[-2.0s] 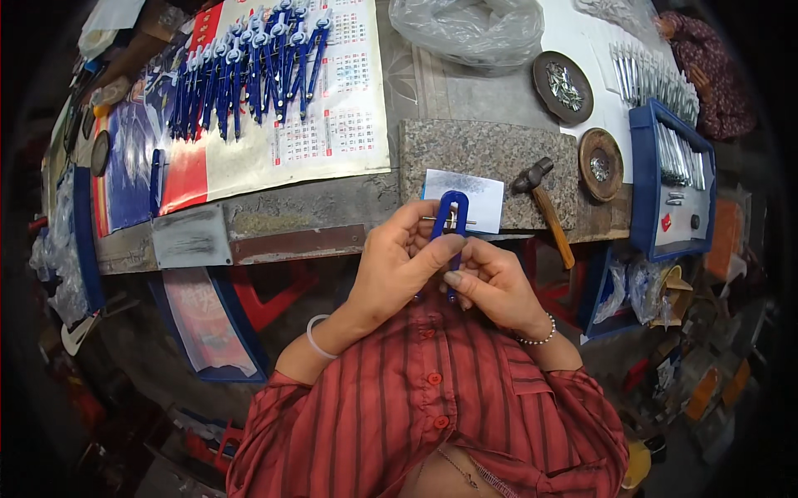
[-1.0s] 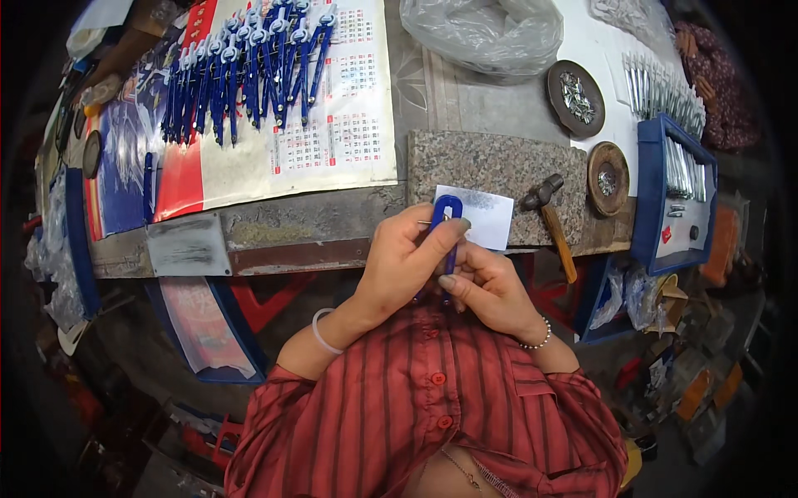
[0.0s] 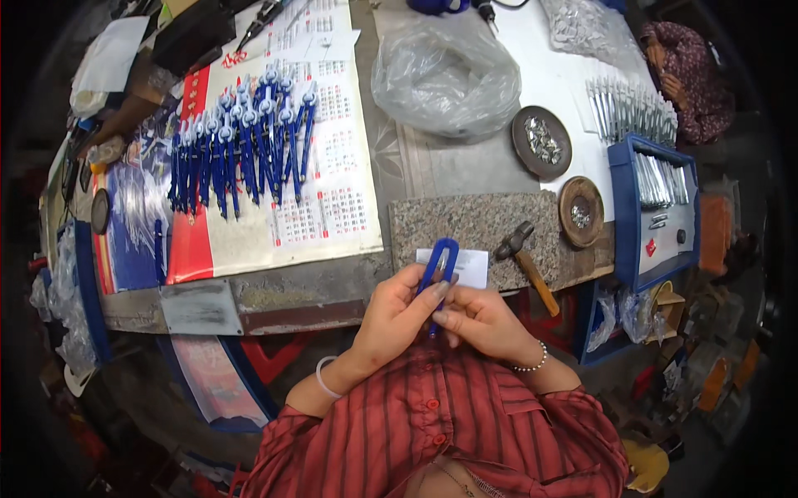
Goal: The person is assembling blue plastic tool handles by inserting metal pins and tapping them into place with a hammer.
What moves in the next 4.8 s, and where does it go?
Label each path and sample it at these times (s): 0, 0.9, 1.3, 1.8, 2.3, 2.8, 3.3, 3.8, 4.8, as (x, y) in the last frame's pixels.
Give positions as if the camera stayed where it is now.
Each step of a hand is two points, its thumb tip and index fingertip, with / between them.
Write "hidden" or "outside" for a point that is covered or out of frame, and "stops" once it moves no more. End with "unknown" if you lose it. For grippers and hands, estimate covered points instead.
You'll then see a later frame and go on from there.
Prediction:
blue plastic compass body: (438, 276) (391, 288) (396, 284) (397, 286) (400, 289) (391, 293) (408, 325) (414, 327) (420, 321)
white plastic compass head: hidden hidden hidden hidden hidden (457, 79) (420, 278) (424, 283) (432, 278)
left hand: (438, 288)/(446, 276) (403, 297)/(408, 277) (409, 295)/(416, 277) (409, 297)/(416, 278) (412, 299)/(417, 282) (402, 297)/(410, 271) (421, 324)/(433, 298) (427, 319)/(436, 301) (434, 316)/(445, 295)
right hand: (440, 320)/(433, 312) (463, 126)/(451, 108) (461, 144)/(451, 118) (460, 135)/(455, 125) (430, 85)/(437, 80) (460, 90)/(452, 71) (424, 253)/(423, 247) (426, 259)/(420, 268) (437, 253)/(426, 262)

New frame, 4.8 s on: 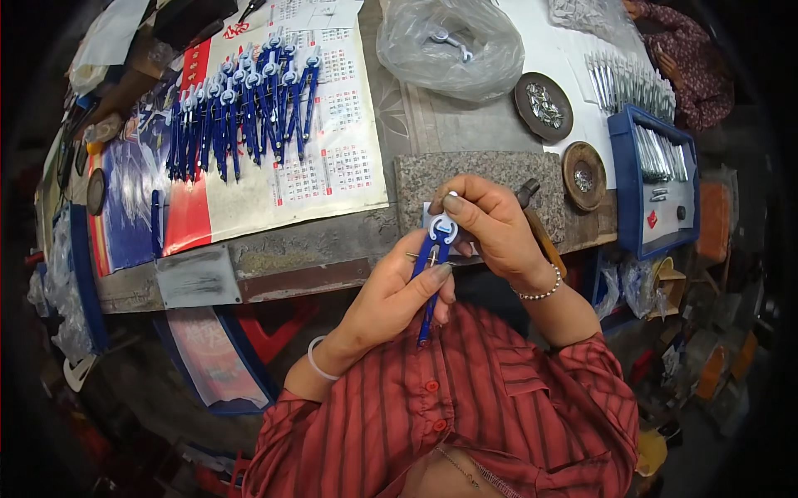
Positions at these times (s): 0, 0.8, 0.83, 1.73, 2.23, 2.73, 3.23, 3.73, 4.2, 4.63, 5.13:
blue plastic compass body: (431, 274) (429, 265) (429, 265) (432, 265) (435, 267) (425, 271) (421, 261) (426, 248) (433, 265) (436, 275) (435, 256)
white plastic compass head: (444, 227) (440, 217) (440, 219) (441, 215) (448, 216) (436, 219) (435, 217) (437, 217) (447, 235) (450, 230) (443, 209)
small metal pin: hidden hidden hidden (551, 95) (520, 155) (460, 222) (433, 237) hidden hidden hidden hidden
left hand: (447, 266)/(456, 247) (443, 262)/(451, 233) (444, 262)/(452, 234) (444, 257)/(452, 234) (449, 259)/(456, 237) (440, 262)/(443, 237) (433, 263)/(432, 231) (426, 261)/(418, 221) (447, 275)/(450, 247) (452, 270)/(455, 244) (448, 249)/(458, 230)
right hand: (450, 199)/(437, 210) (564, 133)/(563, 127) (568, 129)/(569, 123) (558, 97)/(556, 94) (530, 155)/(530, 152) (470, 229)/(475, 223) (445, 247)/(452, 238) (448, 251)/(449, 243) (449, 250)/(453, 203) (446, 241)/(437, 223) (543, 105)/(546, 94)

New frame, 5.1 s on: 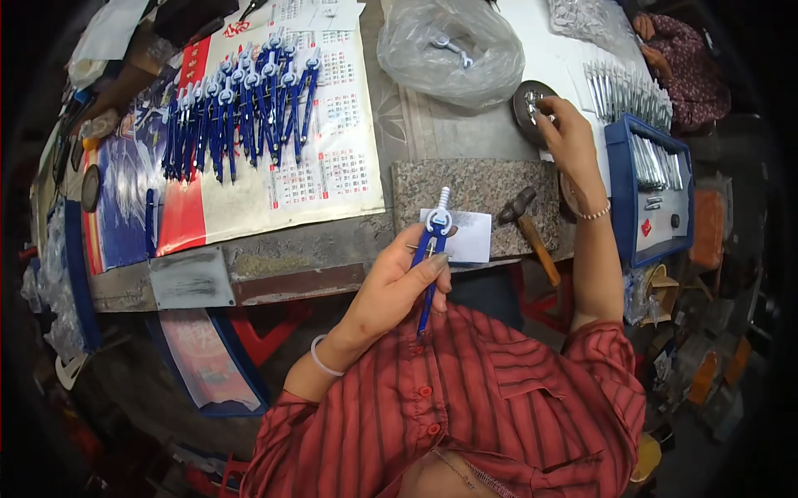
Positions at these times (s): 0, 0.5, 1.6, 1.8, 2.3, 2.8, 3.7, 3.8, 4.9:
blue plastic compass body: (430, 264) (428, 256) (432, 263) (427, 265) (426, 268) (426, 254) (445, 290) stops
white plastic compass head: (439, 217) (434, 207) (439, 212) (435, 214) (433, 218) (438, 215) (450, 246) stops
hammer with wooden handle: (531, 233) (531, 233) (531, 233) (531, 233) (531, 233) (531, 233) (530, 247) (523, 251) (531, 321)
small metal pin: hidden hidden (489, 201) (460, 227) (444, 230) hidden hidden hidden hidden
left hand: (443, 257)/(453, 238) (439, 246)/(445, 222) (444, 254)/(450, 227) (440, 256)/(446, 233) (438, 261)/(442, 239) (436, 259)/(432, 230) (455, 278)/(463, 273) (455, 278)/(463, 274) (452, 276)/(460, 283)
right hand: (541, 114)/(544, 103) (542, 111)/(546, 109) (499, 205)/(488, 183) (471, 232)/(466, 221) (456, 243)/(452, 225) (452, 244)/(441, 229) (527, 254)/(534, 224) (522, 264)/(528, 233) (489, 306)/(483, 264)

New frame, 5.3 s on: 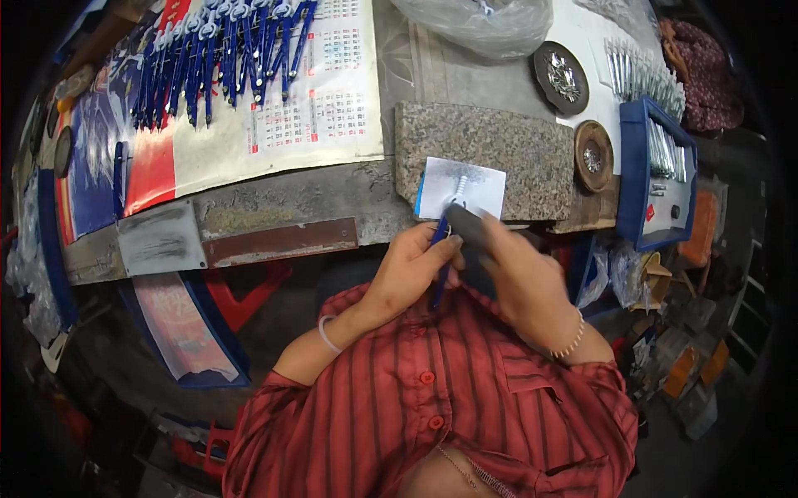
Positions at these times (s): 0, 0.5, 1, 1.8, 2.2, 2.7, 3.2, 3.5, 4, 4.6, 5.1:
blue plastic compass body: (440, 254) (440, 254) (442, 250) (445, 253) (418, 224) (413, 229) (406, 222) (398, 206) (344, 175) (152, 89) (171, 81)
white plastic compass head: (456, 199) (456, 197) (453, 201) (467, 203) (424, 170) (411, 167) (405, 158) (395, 135) (333, 105) (145, 49) (169, 36)
hammer with wooden handle: (479, 239) (472, 234) (482, 237) (537, 190) stops
left hand: (455, 237)/(463, 243) (455, 235)/(465, 241) (455, 234)/(463, 239) (461, 250)/(468, 246) (434, 223)/(432, 206) (421, 202)/(418, 236) (411, 199)/(413, 203) (403, 206)/(405, 187) (321, 204)/(330, 182) (141, 89)/(147, 92) (158, 78)/(158, 84)
right hand: (483, 257)/(478, 209) (487, 259)/(482, 216) (494, 256)/(496, 211) (469, 229)/(455, 208) (418, 280)/(414, 244) (426, 288)/(424, 285) (415, 275)/(411, 270) (402, 257)/(400, 256) (366, 227)/(361, 228) (369, 277)/(366, 256) (363, 277)/(362, 259)

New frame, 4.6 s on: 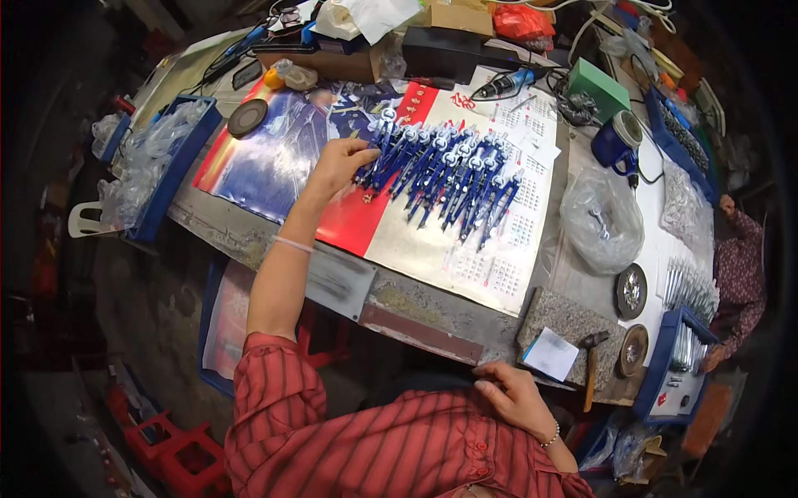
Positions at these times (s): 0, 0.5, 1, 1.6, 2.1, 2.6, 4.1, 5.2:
white plastic compass head: (387, 121) (402, 125) (407, 134) (407, 134) (407, 134) hidden hidden hidden
blue plastic compass body: hidden hidden (367, 156) (361, 167) (359, 171) (407, 183) (535, 343) (510, 338)
left hand: (377, 154)/(375, 158) (386, 154)/(381, 157) (454, 179)/(436, 180) (384, 141)/(372, 126) (365, 147)/(362, 131) (413, 181)/(413, 161) (534, 340)/(539, 333) (523, 345)/(530, 316)
right hand: (480, 385)/(481, 371) (475, 384)/(476, 373) (471, 387)/(472, 375) (471, 384)/(472, 374) (468, 385)/(470, 373) (487, 371)/(485, 359) (542, 359)/(528, 357) (603, 215)/(602, 211)

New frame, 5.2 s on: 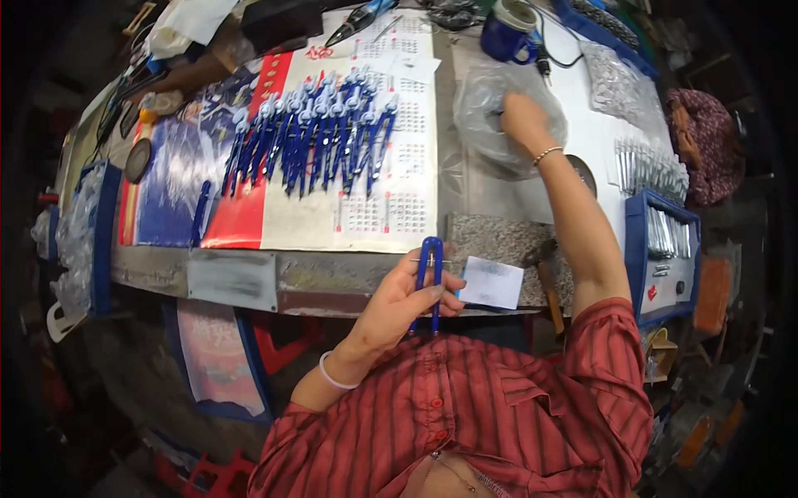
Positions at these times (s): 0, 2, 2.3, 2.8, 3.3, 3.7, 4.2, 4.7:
blue plastic compass body: (428, 281) (462, 330) (466, 328) (464, 315) (466, 317) (458, 315) stops
white plastic compass head: hidden (487, 292) (491, 290) (484, 276) (490, 275) (479, 273) stops
small metal pin: hidden hidden hidden hidden hidden hidden (575, 193) (531, 258)
left hand: (441, 287)/(443, 250) (476, 327)/(486, 297) (480, 326)/(488, 297) (477, 312)/(484, 291) (481, 311)/(486, 283) (473, 311)/(479, 292) stops
right hand: (512, 111)/(511, 108) (498, 275)/(485, 276) (501, 272)/(488, 275) (589, 203)/(588, 197) (579, 177)/(582, 175) (591, 170)/(592, 172) (584, 197)/(580, 187) (537, 258)/(531, 249)

